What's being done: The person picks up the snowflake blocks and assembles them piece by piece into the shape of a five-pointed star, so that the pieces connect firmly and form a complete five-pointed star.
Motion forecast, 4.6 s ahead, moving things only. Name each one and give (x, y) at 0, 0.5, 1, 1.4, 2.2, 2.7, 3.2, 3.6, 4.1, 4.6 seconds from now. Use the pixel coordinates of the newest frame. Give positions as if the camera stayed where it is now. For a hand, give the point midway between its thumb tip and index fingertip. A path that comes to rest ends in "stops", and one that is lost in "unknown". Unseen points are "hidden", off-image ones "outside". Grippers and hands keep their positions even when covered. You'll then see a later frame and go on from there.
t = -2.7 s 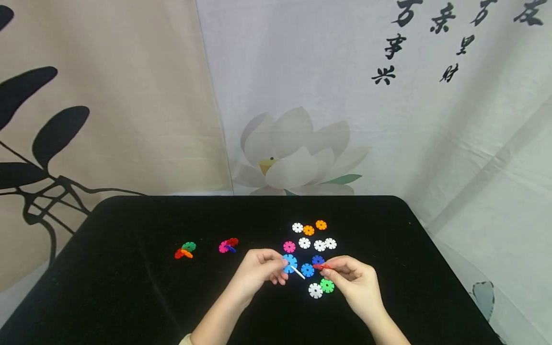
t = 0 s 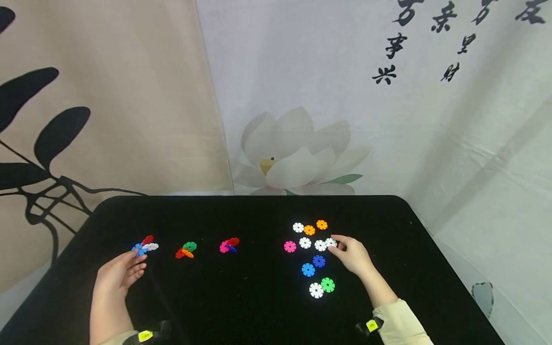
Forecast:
white snowflake block: (331, 243) (334, 248) (344, 248) (345, 246) (342, 252) (342, 252) (336, 256) (324, 265) (318, 271) (314, 274)
white snowflake block: (317, 290) (317, 290) (317, 290) (317, 290) (316, 290) (316, 290) (311, 270) (302, 269) (302, 274) (304, 276)
left hand: (134, 248) (137, 255) (132, 240) (207, 226) (311, 286) (309, 291) (305, 270) (296, 269) (297, 273) (300, 275)
right hand: (325, 242) (331, 247) (340, 247) (341, 245) (338, 252) (339, 252) (333, 254) (322, 264) (317, 270) (311, 273)

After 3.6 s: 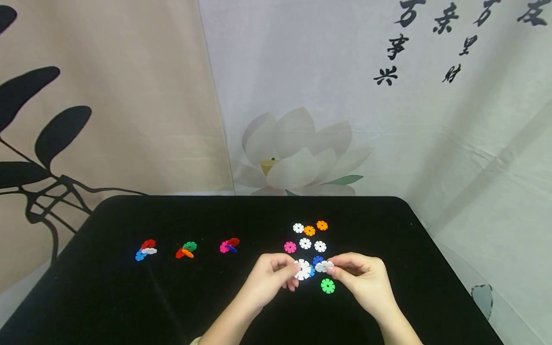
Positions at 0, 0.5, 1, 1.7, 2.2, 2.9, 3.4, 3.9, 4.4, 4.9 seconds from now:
white snowflake block: (324, 266) (318, 272) (314, 275) (308, 266) (295, 263) (296, 267) (304, 277) (307, 280) (308, 283) (296, 272)
white snowflake block: (302, 269) (302, 275) (304, 277) (296, 258) (285, 252) (287, 256) (296, 264) (298, 268) (299, 271) (289, 258)
green snowflake block: (328, 286) (328, 286) (328, 286) (328, 286) (328, 286) (324, 268) (316, 264) (312, 269) (309, 272) (302, 263)
left hand: (297, 270) (298, 274) (300, 276) (291, 258) (280, 252) (281, 255) (289, 263) (294, 267) (295, 268) (283, 255)
right hand: (323, 265) (317, 271) (311, 274) (310, 269) (321, 280) (318, 267) (314, 263) (309, 269) (308, 274) (305, 268)

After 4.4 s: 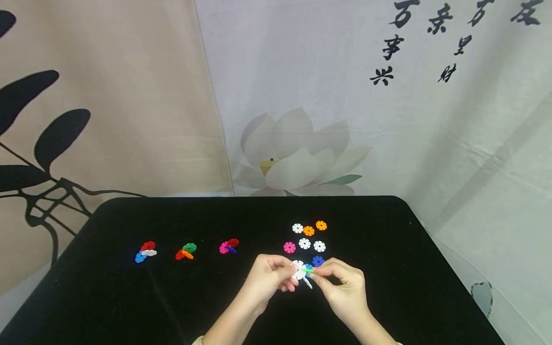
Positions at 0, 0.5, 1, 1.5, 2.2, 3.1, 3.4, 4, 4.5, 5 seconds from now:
white snowflake block: (307, 283) (294, 271) (236, 269) (222, 275) stops
white snowflake block: (298, 270) (287, 258) (235, 256) (222, 264) stops
green snowflake block: (308, 271) (300, 263) (243, 263) (229, 270) stops
dark blue snowflake block: (318, 261) (318, 261) (318, 261) (318, 261) (318, 261) (324, 256) (326, 254) (314, 258) (308, 266) (307, 269)
light blue snowflake block: (309, 268) (309, 268) (309, 268) (309, 268) (309, 268) (308, 271) (307, 271) (300, 264) (296, 270) (296, 272)
left hand: (294, 268) (282, 255) (231, 254) (216, 263) (235, 249) (301, 268) (301, 270) (295, 265) (291, 270) (292, 271)
right hand: (307, 274) (304, 268) (318, 252) (322, 253) (317, 261) (323, 257) (324, 255) (314, 257) (307, 267) (304, 271)

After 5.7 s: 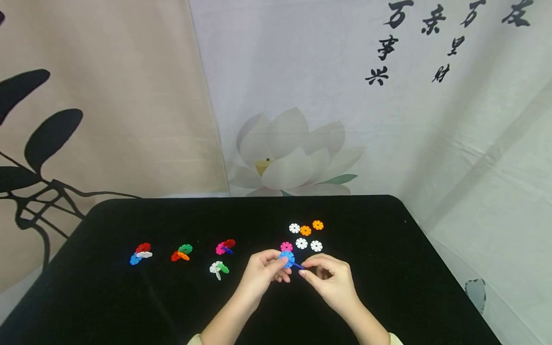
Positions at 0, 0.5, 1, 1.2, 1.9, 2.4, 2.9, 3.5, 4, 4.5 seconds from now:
dark blue snowflake block: (298, 266) (288, 266) (288, 268) (288, 268) (291, 273) (294, 276) (295, 279) (293, 276) (276, 267) (277, 263)
light blue snowflake block: (287, 259) (280, 256) (281, 258) (280, 258) (284, 262) (286, 265) (287, 268) (285, 265) (269, 255) (267, 255)
white snowflake block: (317, 246) (316, 245) (319, 247) (315, 249) (299, 263) (298, 266) (296, 269) (295, 266) (279, 257) (278, 254)
left hand: (284, 259) (275, 254) (275, 256) (275, 255) (279, 258) (283, 262) (283, 264) (281, 260) (264, 251) (262, 252)
right hand: (299, 266) (311, 242) (316, 246) (313, 250) (297, 264) (295, 268) (294, 271) (294, 270) (302, 247) (300, 242)

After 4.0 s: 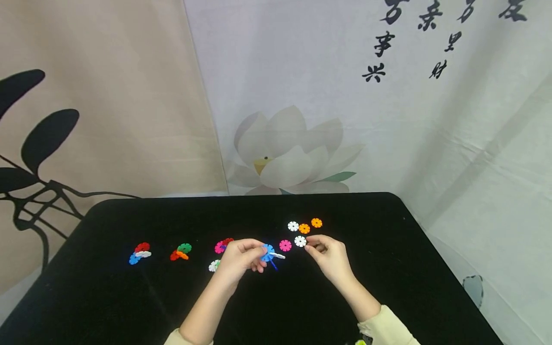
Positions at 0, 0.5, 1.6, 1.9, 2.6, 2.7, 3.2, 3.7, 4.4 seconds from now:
dark blue snowflake block: (274, 265) (275, 261) (275, 258) (276, 258) (281, 262) (282, 262) (284, 261) (290, 264) (294, 258)
light blue snowflake block: (267, 253) (265, 253) (265, 249) (267, 249) (272, 252) (272, 253) (274, 253) (278, 257) (281, 253)
white snowflake block: (278, 255) (276, 252) (275, 247) (275, 247) (283, 251) (283, 252) (286, 250) (290, 252) (291, 248)
left hand: (263, 249) (260, 251) (259, 246) (261, 246) (266, 250) (266, 250) (268, 250) (274, 256) (277, 254)

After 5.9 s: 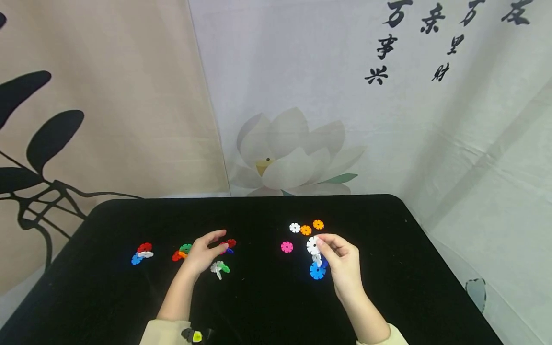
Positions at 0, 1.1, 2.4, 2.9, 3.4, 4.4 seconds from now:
white snowflake block: (314, 245) (312, 250) (306, 259) stops
pink, red and blue snowflake cluster: (228, 246) (236, 236) (282, 257) (283, 258) (282, 257) (285, 261)
left hand: (220, 237) (233, 235) (285, 256) stops
right hand: (311, 239) (309, 242) (300, 250) (301, 251) (300, 251) (297, 255)

